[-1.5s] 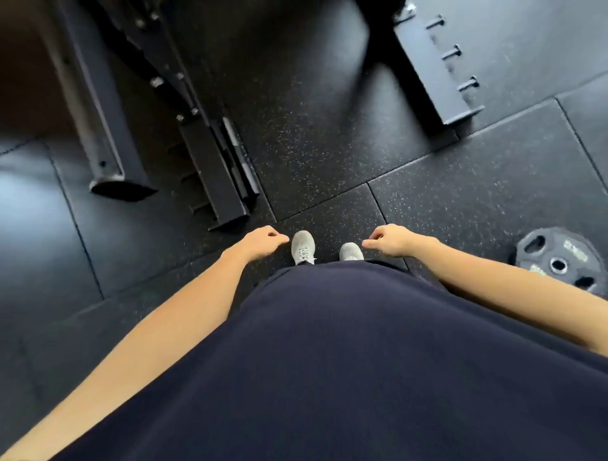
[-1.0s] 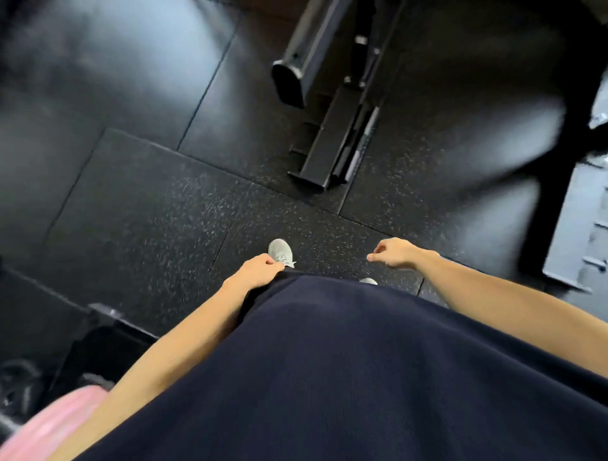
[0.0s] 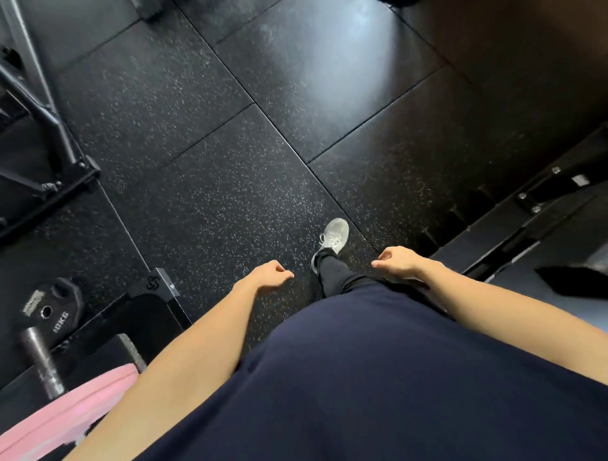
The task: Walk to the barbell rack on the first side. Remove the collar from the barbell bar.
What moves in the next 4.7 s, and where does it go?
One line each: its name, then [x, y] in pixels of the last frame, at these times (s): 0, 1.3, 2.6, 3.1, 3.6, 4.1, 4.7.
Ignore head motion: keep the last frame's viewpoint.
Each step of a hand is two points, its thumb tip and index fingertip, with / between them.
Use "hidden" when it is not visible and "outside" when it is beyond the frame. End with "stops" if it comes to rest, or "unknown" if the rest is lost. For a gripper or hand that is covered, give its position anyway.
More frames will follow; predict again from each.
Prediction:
left hand: [292, 269]/[284, 271] outside outside outside outside outside unknown
right hand: [372, 260]/[383, 264] outside outside outside outside outside unknown

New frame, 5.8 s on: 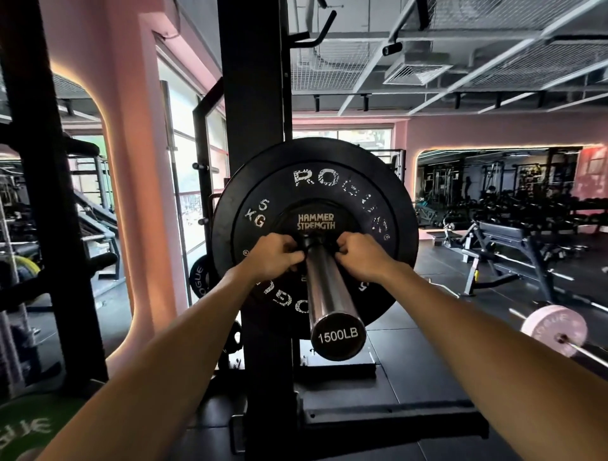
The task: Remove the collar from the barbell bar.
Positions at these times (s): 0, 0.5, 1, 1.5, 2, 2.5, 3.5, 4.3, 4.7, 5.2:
black barbell collar: [316, 247] [318, 247] [318, 247] [319, 245] [316, 247] [318, 246] [324, 262] outside outside outside
left hand: [300, 257]/[299, 258] [306, 255]/[308, 248] [307, 241]/[313, 233] [304, 231]/[301, 240] [309, 230]/[303, 246] [316, 232]/[298, 242] [312, 250]/[302, 262] [404, 412]/[363, 394] outside outside
right hand: [336, 254]/[339, 249] [334, 272]/[340, 267] [336, 275]/[335, 277] [338, 241]/[336, 241] [309, 227]/[336, 238] [319, 225]/[330, 239] [354, 249]/[355, 270] [462, 374]/[472, 418] outside outside

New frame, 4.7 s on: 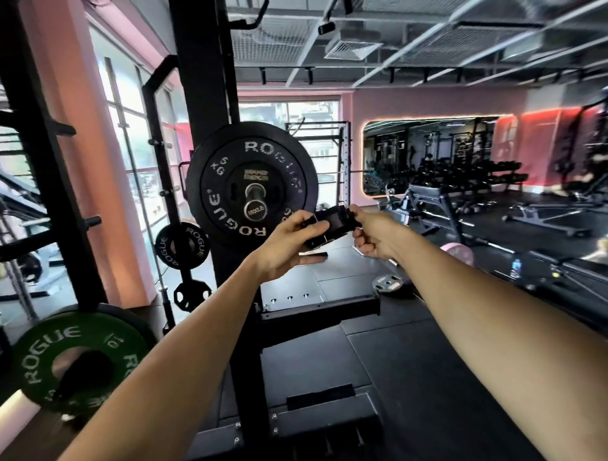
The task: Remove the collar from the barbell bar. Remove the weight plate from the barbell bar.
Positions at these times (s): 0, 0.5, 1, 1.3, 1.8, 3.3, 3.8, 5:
black barbell collar: [330, 226] [376, 224] [371, 236] [363, 249] [361, 284] [363, 294] stops
left hand: [326, 229]/[319, 228] [382, 242]/[376, 225] [374, 251]/[359, 222] [361, 264]/[354, 239] [360, 295]/[355, 275] [355, 302]/[345, 280] [300, 296]/[285, 265] [231, 190]/[222, 176]
right hand: [349, 209]/[348, 219] [389, 211]/[390, 219] [376, 233]/[379, 236] [366, 248]/[368, 250] [365, 281]/[368, 283] [363, 297]/[362, 279] [310, 291]/[309, 261] [289, 187]/[292, 172]

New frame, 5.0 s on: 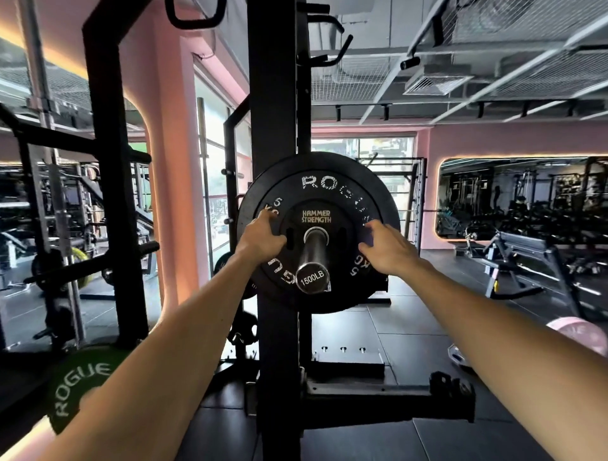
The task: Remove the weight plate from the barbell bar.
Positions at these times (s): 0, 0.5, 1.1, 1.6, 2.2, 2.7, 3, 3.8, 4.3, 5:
small black 2.5 kg Hammer Strength plate: [316, 236] [316, 237] [314, 244] [309, 273] [123, 278] outside outside outside [29, 132] [100, 149]
left hand: [283, 237]/[275, 218] [291, 235]/[279, 220] [283, 243]/[274, 221] [260, 258]/[258, 241] [43, 259]/[42, 242] outside outside outside outside [78, 137]/[74, 135]
right hand: [360, 241]/[367, 220] [341, 238]/[351, 226] [342, 242]/[351, 227] [357, 264]/[365, 250] [168, 265]/[185, 248] outside outside [9, 160]/[17, 154] [44, 124]/[59, 117] [116, 144]/[127, 139]

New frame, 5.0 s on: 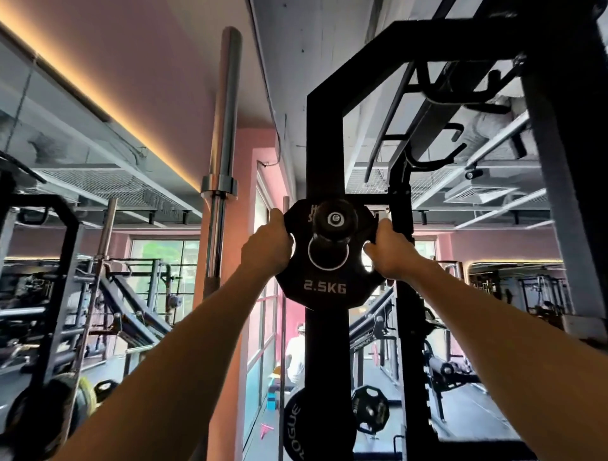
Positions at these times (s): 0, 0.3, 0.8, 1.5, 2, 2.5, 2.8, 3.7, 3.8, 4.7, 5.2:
left hand: [285, 230]/[280, 227] [288, 234]/[282, 224] [292, 260]/[277, 237] [417, 406]/[336, 306] unknown
right hand: [367, 242]/[378, 234] [363, 242]/[371, 236] [368, 271]/[383, 251] [499, 407]/[469, 305] unknown

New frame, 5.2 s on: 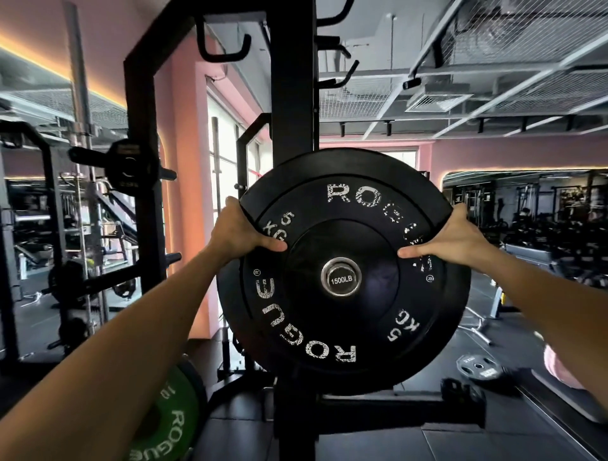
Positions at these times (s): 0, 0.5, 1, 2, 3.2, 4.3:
large black 5 kg Rogue plate: [342, 274] [310, 267] [186, 275] [123, 271] [183, 278] [180, 271]
left hand: [287, 246]/[246, 209] [210, 236]/[165, 190] outside outside [90, 259]/[78, 238] [90, 260]/[88, 242]
right hand: [400, 254]/[444, 215] [353, 242]/[411, 193] [92, 267]/[204, 206] [25, 251]/[114, 212] [147, 264]/[187, 242] [149, 253]/[183, 235]

